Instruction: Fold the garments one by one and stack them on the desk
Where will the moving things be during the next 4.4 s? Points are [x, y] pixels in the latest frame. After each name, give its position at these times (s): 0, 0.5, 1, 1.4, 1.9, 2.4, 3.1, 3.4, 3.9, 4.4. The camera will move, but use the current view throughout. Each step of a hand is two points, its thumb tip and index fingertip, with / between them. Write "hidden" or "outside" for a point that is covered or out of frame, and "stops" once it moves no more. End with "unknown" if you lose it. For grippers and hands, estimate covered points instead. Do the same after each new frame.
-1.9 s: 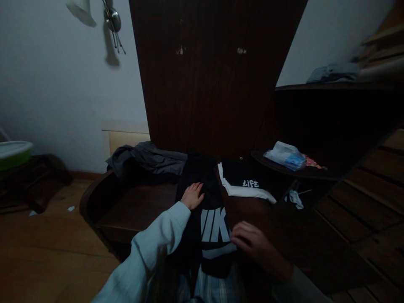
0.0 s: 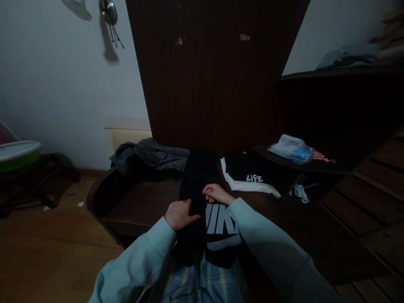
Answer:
left hand: [198, 217]/[189, 211] [193, 218]/[191, 215] [187, 226]/[187, 221] [190, 240]/[198, 233] [181, 231]/[177, 233] [176, 227]/[174, 231] [176, 236]/[170, 246] [180, 241]/[176, 242] [175, 235]/[174, 238] [204, 231]/[207, 223]
right hand: [203, 192]/[203, 194] [203, 194]/[204, 198] [202, 195]/[202, 200] [199, 198]/[207, 202] [199, 198]/[205, 199] [198, 199]/[205, 200] [200, 198]/[206, 202] [200, 196]/[207, 200] [199, 197]/[206, 200] [201, 189]/[203, 196]

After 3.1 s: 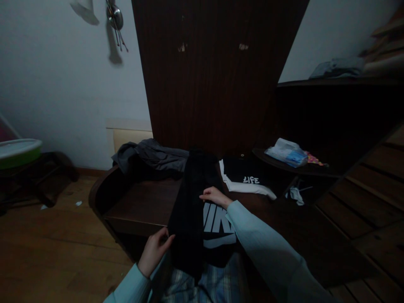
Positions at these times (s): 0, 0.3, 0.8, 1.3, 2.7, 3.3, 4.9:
black Nike T-shirt: [201, 213] [201, 214] [201, 211] [202, 207] [203, 211] [202, 212] [201, 223]
left hand: [175, 233]/[169, 243] [178, 238]/[174, 239] [174, 231]/[173, 235] [201, 228]/[205, 221] [201, 221]/[206, 210] [202, 220]/[204, 208] [178, 283]/[182, 260]
right hand: [199, 198]/[204, 201] [198, 196]/[205, 200] [197, 197]/[204, 200] [199, 189]/[202, 196] [227, 230]/[226, 224] [231, 238]/[231, 238] [233, 290]/[226, 274]

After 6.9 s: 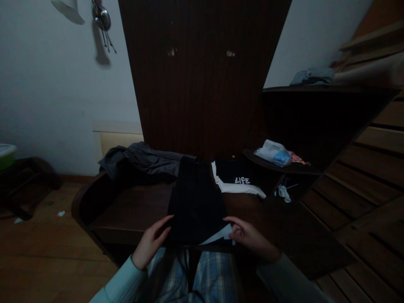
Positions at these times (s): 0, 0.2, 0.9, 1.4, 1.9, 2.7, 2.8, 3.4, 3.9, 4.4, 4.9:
black Nike T-shirt: [197, 207] [198, 206] [198, 204] [200, 205] [203, 213] [201, 213] [202, 211] [196, 203] [202, 207] [202, 212] [203, 212]
left hand: [170, 227]/[173, 215] [177, 202]/[178, 193] [190, 217]/[196, 206] [201, 204]/[202, 192] unknown
right hand: [227, 230]/[223, 217] [220, 203]/[217, 196] [211, 212]/[207, 198] [209, 183]/[209, 176] [202, 170]/[206, 166] [196, 169]/[196, 167] [197, 165]/[196, 163] [218, 210]/[208, 211] [233, 195]/[226, 192] [233, 221]/[229, 214] [235, 219]/[236, 216]

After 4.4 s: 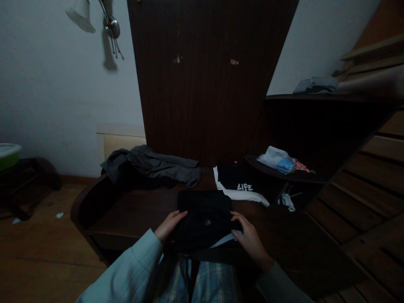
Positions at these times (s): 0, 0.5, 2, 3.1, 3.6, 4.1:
left hand: [188, 212]/[188, 216] [188, 219]/[189, 220] [182, 192]/[179, 191] [184, 193]/[179, 190] [178, 191]/[174, 187] [178, 217]/[177, 201]
right hand: [235, 230]/[231, 222] [238, 228]/[239, 226] [225, 194]/[227, 191] [220, 201]/[218, 197] [225, 198]/[225, 193] [232, 225]/[226, 213]

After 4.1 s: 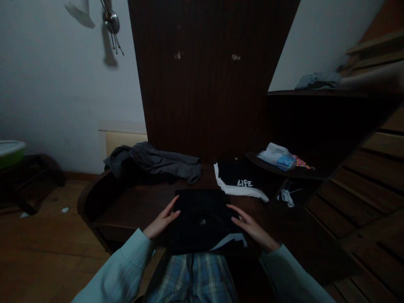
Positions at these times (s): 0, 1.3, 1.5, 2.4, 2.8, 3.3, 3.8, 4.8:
left hand: [180, 211]/[178, 196] [183, 253]/[187, 237] [180, 251]/[183, 240] [170, 225]/[170, 222] [178, 247]/[178, 229] [172, 213]/[171, 202] [182, 186]/[181, 191] [177, 187]/[178, 189]
right hand: [232, 218]/[226, 208] [232, 234]/[231, 231] [233, 253]/[229, 233] [228, 231]/[230, 221] [231, 231]/[233, 233] [239, 209]/[237, 209] [217, 192]/[222, 196] [221, 190]/[224, 194]

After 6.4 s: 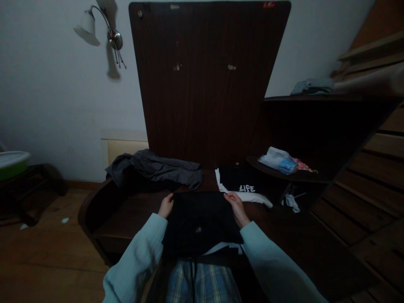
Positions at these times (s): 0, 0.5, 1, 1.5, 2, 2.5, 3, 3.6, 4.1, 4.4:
black Nike T-shirt: [201, 222] [200, 222] [201, 224] [200, 223] [200, 224] [199, 223] [199, 224] [196, 224] [203, 234] [205, 233]
left hand: [177, 200]/[179, 197] [173, 199]/[175, 196] [177, 255]/[180, 234] [173, 242]/[171, 228] [169, 235]/[170, 228] [169, 246]/[169, 247] [166, 241]/[170, 238] [176, 263]/[184, 250] [174, 227]/[174, 212] [190, 257]/[193, 235]
right hand: [224, 194]/[228, 199] [224, 197]/[227, 198] [233, 251]/[229, 233] [232, 248]/[231, 242] [232, 249]/[233, 244] [231, 249]/[233, 245] [231, 248]/[232, 245] [237, 228]/[232, 227] [228, 215]/[235, 222] [210, 200]/[208, 196]

